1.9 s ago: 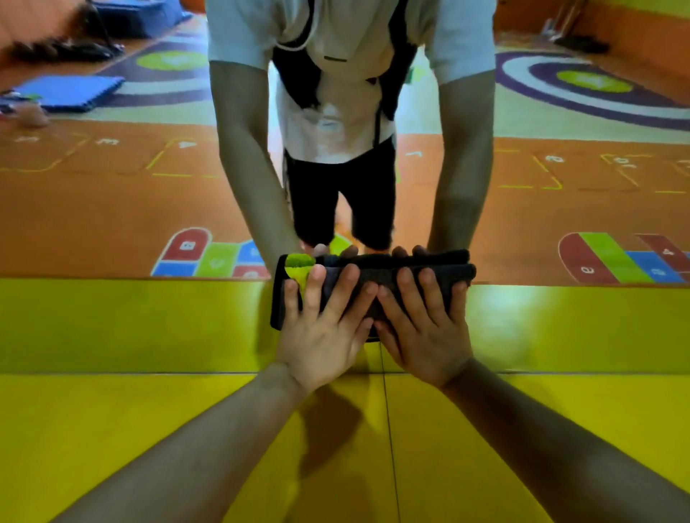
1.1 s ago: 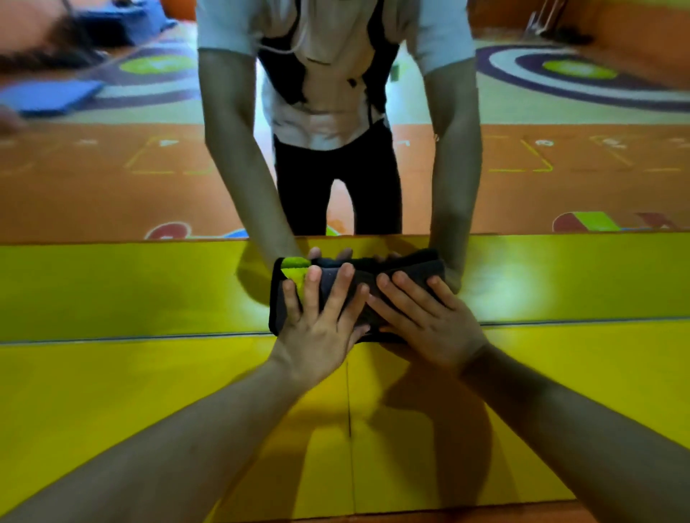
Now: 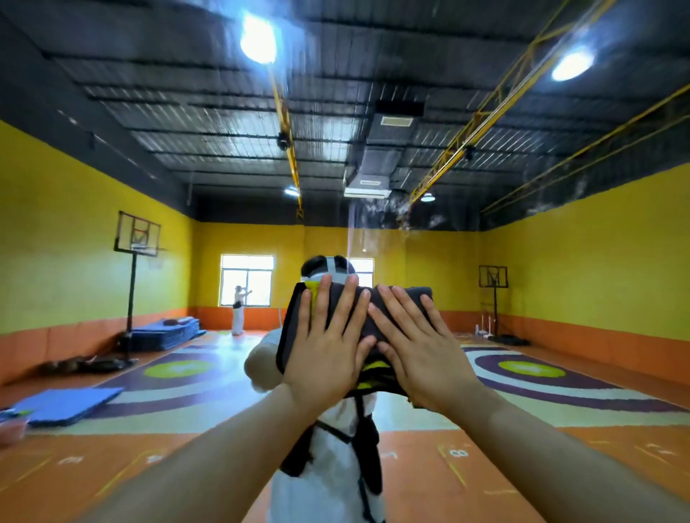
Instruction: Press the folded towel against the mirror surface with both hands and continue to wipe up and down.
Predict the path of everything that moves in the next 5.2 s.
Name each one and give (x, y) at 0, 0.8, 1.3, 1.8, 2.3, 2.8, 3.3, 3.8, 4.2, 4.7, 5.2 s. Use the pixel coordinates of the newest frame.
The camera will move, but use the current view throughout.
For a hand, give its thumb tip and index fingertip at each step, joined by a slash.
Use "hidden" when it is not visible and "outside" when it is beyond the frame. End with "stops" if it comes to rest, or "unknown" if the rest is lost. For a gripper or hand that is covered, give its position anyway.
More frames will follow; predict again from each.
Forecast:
dark grey and yellow folded towel: (363, 334) (377, 122) (379, 79) (424, 86) (438, 136) (447, 202) (452, 288) (459, 400) (466, 522) outside outside
left hand: (369, 332)/(360, 290) (386, 108)/(378, 75) (379, 28)/(374, 7) (431, 57)/(429, 25) (444, 113)/(438, 81) (449, 185)/(444, 152) (451, 276)/(447, 238) (454, 397)/(445, 355) outside/(454, 477) outside outside
right hand: (385, 339)/(377, 300) (398, 113)/(392, 85) (397, 32)/(403, 12) (444, 55)/(447, 27) (456, 113)/(459, 81) (463, 185)/(466, 152) (469, 276)/(469, 241) (468, 397)/(470, 355) outside/(475, 480) outside outside

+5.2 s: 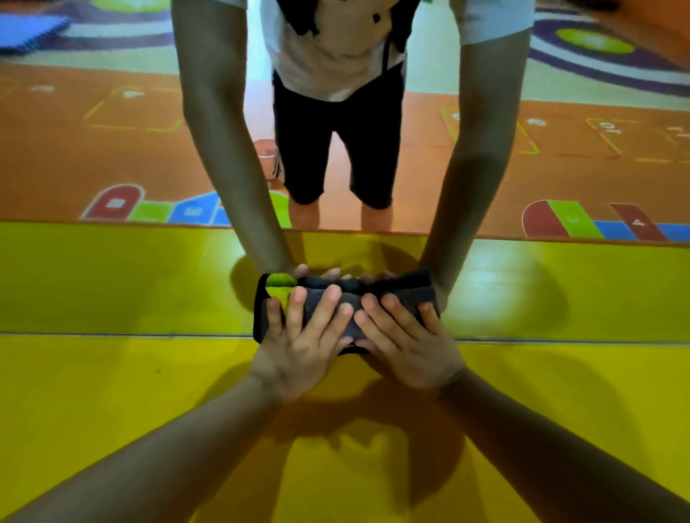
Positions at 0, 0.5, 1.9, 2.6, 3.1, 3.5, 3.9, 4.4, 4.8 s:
dark grey and yellow folded towel: (349, 317) (424, 290) hidden hidden hidden hidden hidden hidden hidden
left hand: (348, 331)/(336, 294) (431, 302)/(426, 246) unknown
right hand: (361, 333)/(361, 304) (452, 297)/(453, 259) unknown

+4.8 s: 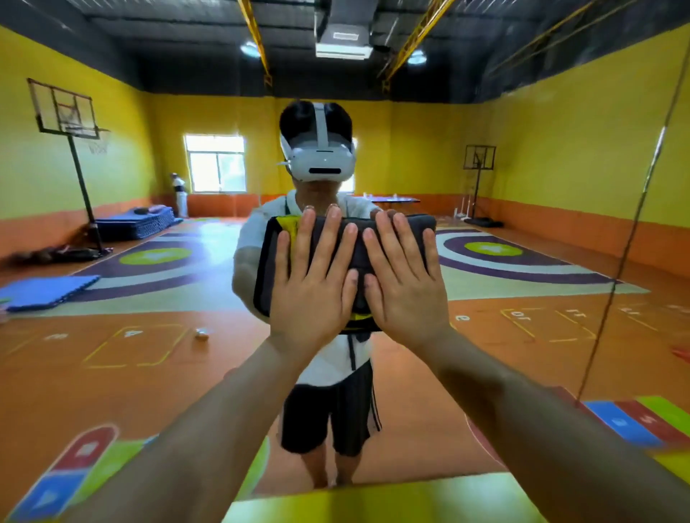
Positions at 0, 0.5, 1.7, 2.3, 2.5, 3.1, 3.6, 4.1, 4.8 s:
dark grey and yellow folded towel: (350, 272) (358, 385) outside outside (412, 518) (451, 323) (486, 137) outside outside
left hand: (351, 265)/(346, 221) (360, 392)/(354, 353) outside outside outside/(412, 492) (460, 315)/(454, 274) (505, 112)/(493, 63) outside outside
right hand: (372, 269)/(373, 225) (370, 395)/(370, 360) outside outside (433, 521)/(424, 500) (475, 321)/(470, 287) (528, 118)/(521, 70) outside outside

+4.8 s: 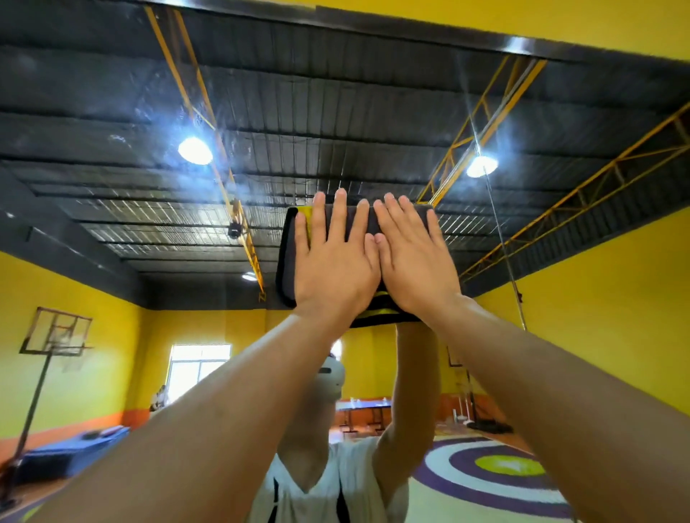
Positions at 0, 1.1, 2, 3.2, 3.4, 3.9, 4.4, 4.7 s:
dark grey and yellow folded towel: (361, 263) (438, 344) outside hidden hidden outside outside outside
left hand: (367, 234)/(358, 198) (439, 324)/(428, 281) outside unknown
right hand: (382, 233)/(382, 200) (453, 322)/(452, 280) outside unknown

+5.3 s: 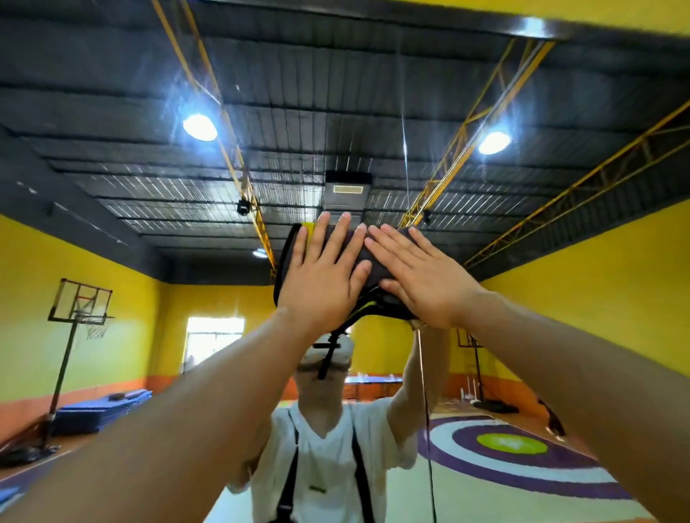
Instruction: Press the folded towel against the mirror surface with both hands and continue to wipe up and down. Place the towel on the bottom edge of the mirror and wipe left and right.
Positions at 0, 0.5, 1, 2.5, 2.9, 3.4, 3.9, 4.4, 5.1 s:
dark grey and yellow folded towel: (356, 271) (360, 220) (368, 314) hidden hidden hidden hidden hidden hidden
left hand: (363, 264)/(357, 227) (366, 207)/(359, 171) (379, 315)/(375, 269) unknown
right hand: (384, 279)/(372, 238) (382, 216)/(372, 179) (392, 327)/(394, 276) unknown

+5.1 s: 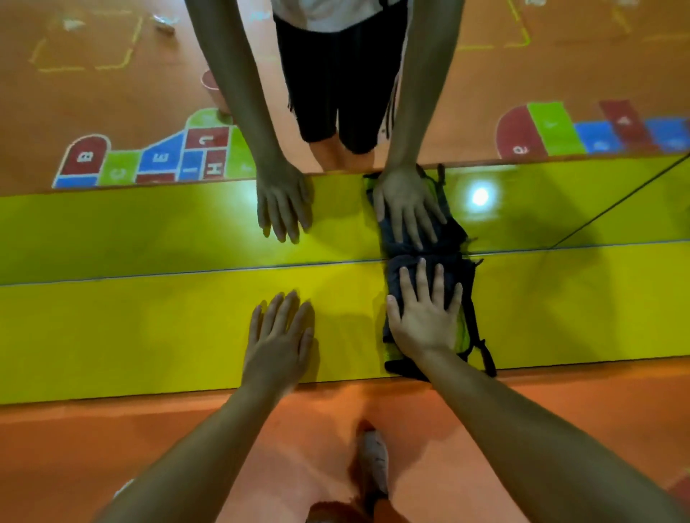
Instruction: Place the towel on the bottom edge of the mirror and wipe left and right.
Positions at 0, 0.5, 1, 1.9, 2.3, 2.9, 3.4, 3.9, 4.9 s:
dark grey and yellow folded towel: (429, 315) (419, 316) (304, 322) (93, 338) (24, 342) outside outside outside outside
left hand: (307, 330)/(303, 304) (296, 320)/(299, 292) (208, 324)/(220, 294) (8, 334)/(29, 304) outside outside outside outside outside
right hand: (393, 295)/(407, 267) (385, 295)/(403, 268) (271, 300)/(298, 273) (57, 319)/(92, 289) outside/(26, 290) outside outside outside outside

